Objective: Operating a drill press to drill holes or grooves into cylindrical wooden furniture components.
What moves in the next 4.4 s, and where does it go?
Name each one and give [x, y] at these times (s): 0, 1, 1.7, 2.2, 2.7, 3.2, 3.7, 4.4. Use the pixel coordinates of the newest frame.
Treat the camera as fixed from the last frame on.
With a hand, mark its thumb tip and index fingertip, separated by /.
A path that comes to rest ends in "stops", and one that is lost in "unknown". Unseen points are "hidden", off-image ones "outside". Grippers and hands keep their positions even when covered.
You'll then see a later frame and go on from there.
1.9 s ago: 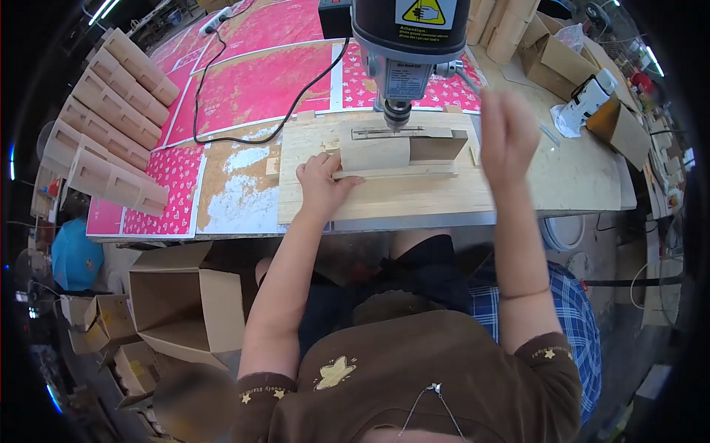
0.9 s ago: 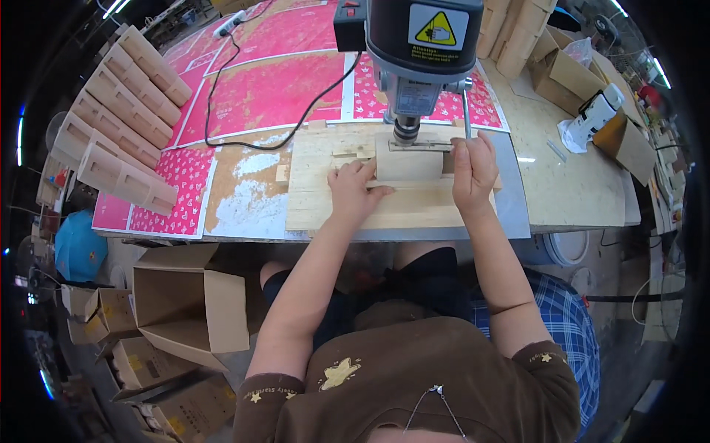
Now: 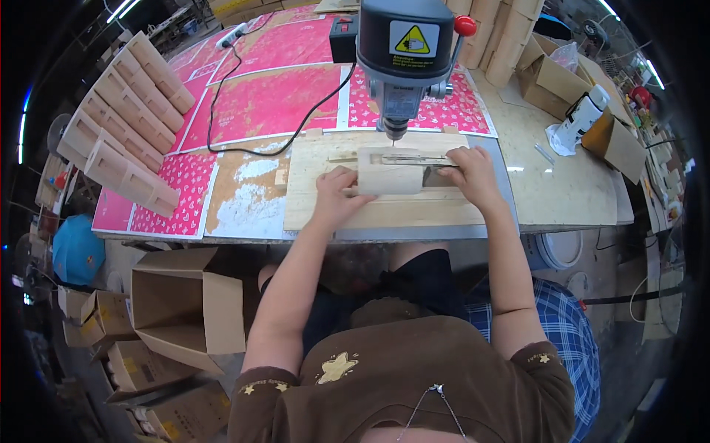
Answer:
grooved wooden cylinder: [390, 175] [396, 195] [380, 168] [383, 166] [381, 166] [406, 164] [400, 166] [410, 162]
wooden drilling jig with metal guide: [433, 179] [431, 199] [421, 171] [429, 171] [424, 171] [448, 170] stops
drill press feed lever with red knob: [459, 44] [459, 44] [459, 44] [468, 73] [451, 118] [464, 60] [450, 110] hidden
left hand: [366, 198]/[358, 182] [354, 182]/[360, 194] [361, 199]/[350, 168] [365, 195]/[356, 168] [362, 196]/[354, 169] [387, 192]/[377, 164] [381, 193]/[372, 170] [390, 194]/[380, 165]
right hand: [441, 171]/[449, 158] [439, 191]/[443, 171] [441, 132]/[449, 111] [482, 41]/[487, 42] [446, 145]/[442, 138] [465, 6]/[471, 26] [458, 130]/[457, 133] [467, 8]/[466, 13]

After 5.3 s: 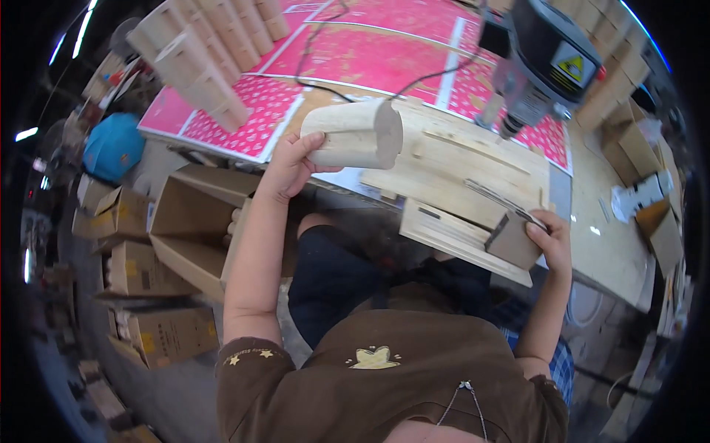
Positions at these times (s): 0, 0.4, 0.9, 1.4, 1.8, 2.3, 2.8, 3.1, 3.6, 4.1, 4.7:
grooved wooden cylinder: [352, 135] [240, 123] [220, 115] [231, 133] [174, 78] [166, 33] [163, 35] [156, 38] [168, 30] [160, 36] [186, 11]
wooden drilling jig with metal guide: [486, 236] [472, 236] [466, 241] [482, 235] [479, 236] [481, 239] [481, 243] stops
stack of wooden cylinders: [203, 84] [203, 84] [203, 84] [203, 84] [203, 84] [203, 84] [203, 84] [203, 89] [210, 82] [206, 85] [226, 65]
left hand: [320, 133]/[333, 123] [200, 138]/[236, 124] [172, 131]/[194, 123] [212, 140]/[244, 119] [145, 83]/[141, 83] [169, 16]/[151, 20] [171, 20]/[126, 27] [211, 75]/[168, 84] [235, 97]/[210, 95] [234, 98]/[208, 94] [256, 80]/[225, 80]
right hand: [528, 227]/[527, 218] [505, 219]/[506, 222] [497, 225]/[500, 226] [512, 222]/[510, 226] [510, 224]/[508, 227] [510, 229]/[508, 233] stops

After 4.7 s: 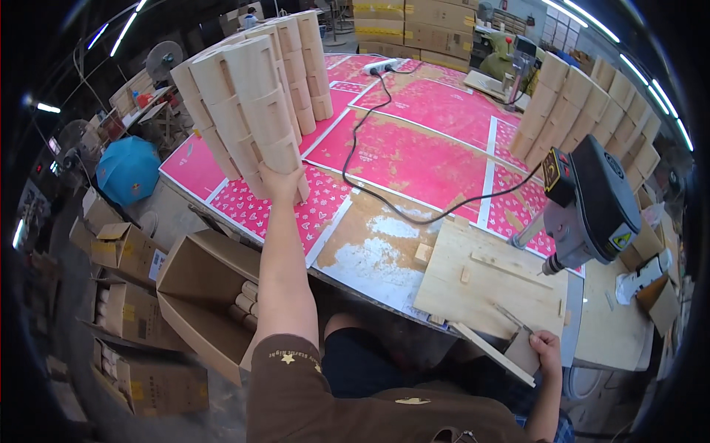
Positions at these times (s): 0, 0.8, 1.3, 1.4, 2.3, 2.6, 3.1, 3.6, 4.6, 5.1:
grooved wooden cylinder: [251, 69] [250, 60] [255, 54] [250, 58] [241, 61] stops
wooden drilling jig with metal guide: [508, 349] [500, 359] [498, 367] [498, 366] [510, 359] [506, 349] [513, 357] [515, 350] [378, 328] [346, 251]
stack of wooden cylinders: [275, 142] [276, 120] [280, 124] [274, 127] [268, 130] stops
left hand: [303, 166]/[269, 156] [300, 146]/[265, 154] [305, 160]/[274, 170] [301, 162]/[273, 175] [306, 185]/[302, 188] [309, 216]/[306, 214] [320, 290]/[317, 282] [397, 334]/[394, 351] [306, 361]/[305, 353] [303, 274]/[306, 275]
right hand: [531, 339]/[531, 341] [526, 344]/[527, 344] [527, 345]/[527, 345] [526, 346]/[526, 346] [533, 342]/[533, 342] [533, 341]/[533, 343] [566, 380]/[572, 368] [568, 379]/[573, 366] [421, 349]/[406, 333] [473, 346]/[471, 332]

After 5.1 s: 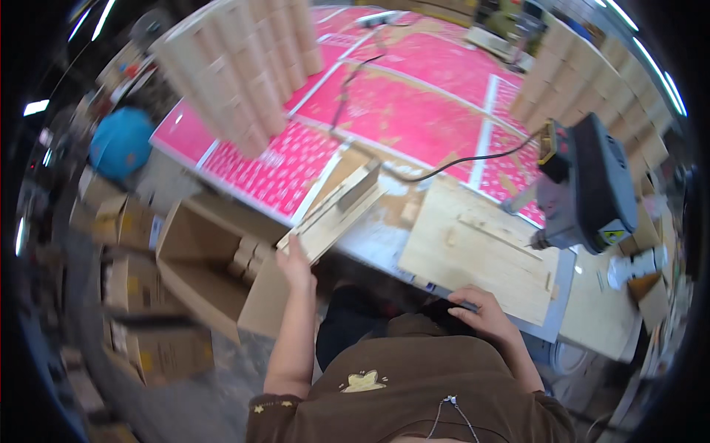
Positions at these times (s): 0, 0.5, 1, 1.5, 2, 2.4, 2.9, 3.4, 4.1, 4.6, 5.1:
wooden drilling jig with metal guide: [336, 210] [335, 210] [357, 197] [387, 180] [427, 157] stops
stack of wooden cylinders: [540, 72] [540, 72] [540, 72] [540, 72] [546, 89] [547, 89] [583, 124] [617, 171] [653, 252] [658, 260] [658, 260]
stack of wooden cylinders: hidden hidden [574, 78] [574, 78] [574, 78] [574, 78] [574, 78] [574, 78] [574, 78] [574, 78] [549, 64]
left hand: [292, 237]/[295, 238] [304, 218]/[304, 227] [326, 22]/[274, 31] [637, 57]/[618, 30] [598, 71]/[584, 48] [588, 67]/[585, 48] [623, 108]/[629, 86] [677, 244]/[682, 224] [677, 279]/[682, 246] [666, 131]/[664, 106] [579, 45]/[575, 24]
right hand: [454, 313]/[453, 298] [577, 299]/[573, 299] [582, 212]/[581, 210] [542, 162]/[546, 160] [517, 131]/[535, 132] [517, 128]/[533, 132] [541, 160]/[555, 160] [593, 250]/[604, 252] [580, 215]/[589, 209] [546, 165]/[552, 164] [506, 106]/[521, 109]

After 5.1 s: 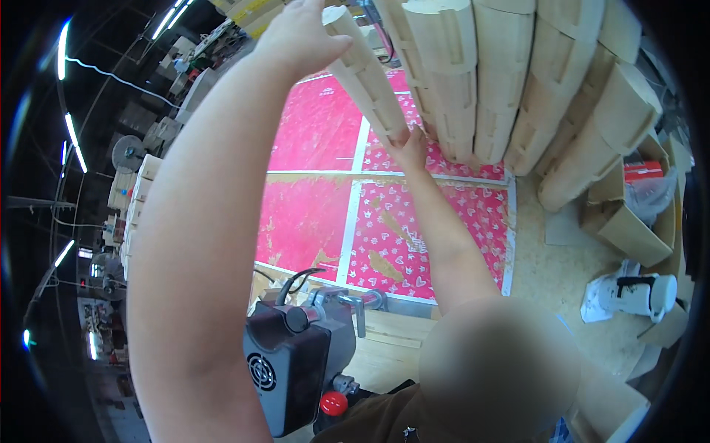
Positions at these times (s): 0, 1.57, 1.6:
stack of wooden cylinders: [367, 78] [500, 294] [514, 318]
left hand: [342, 36]/[316, 1] [524, 380]/[600, 320] [523, 429]/[605, 396]
right hand: [385, 141]/[413, 126] [449, 289]/[486, 260] [455, 299]/[495, 272]

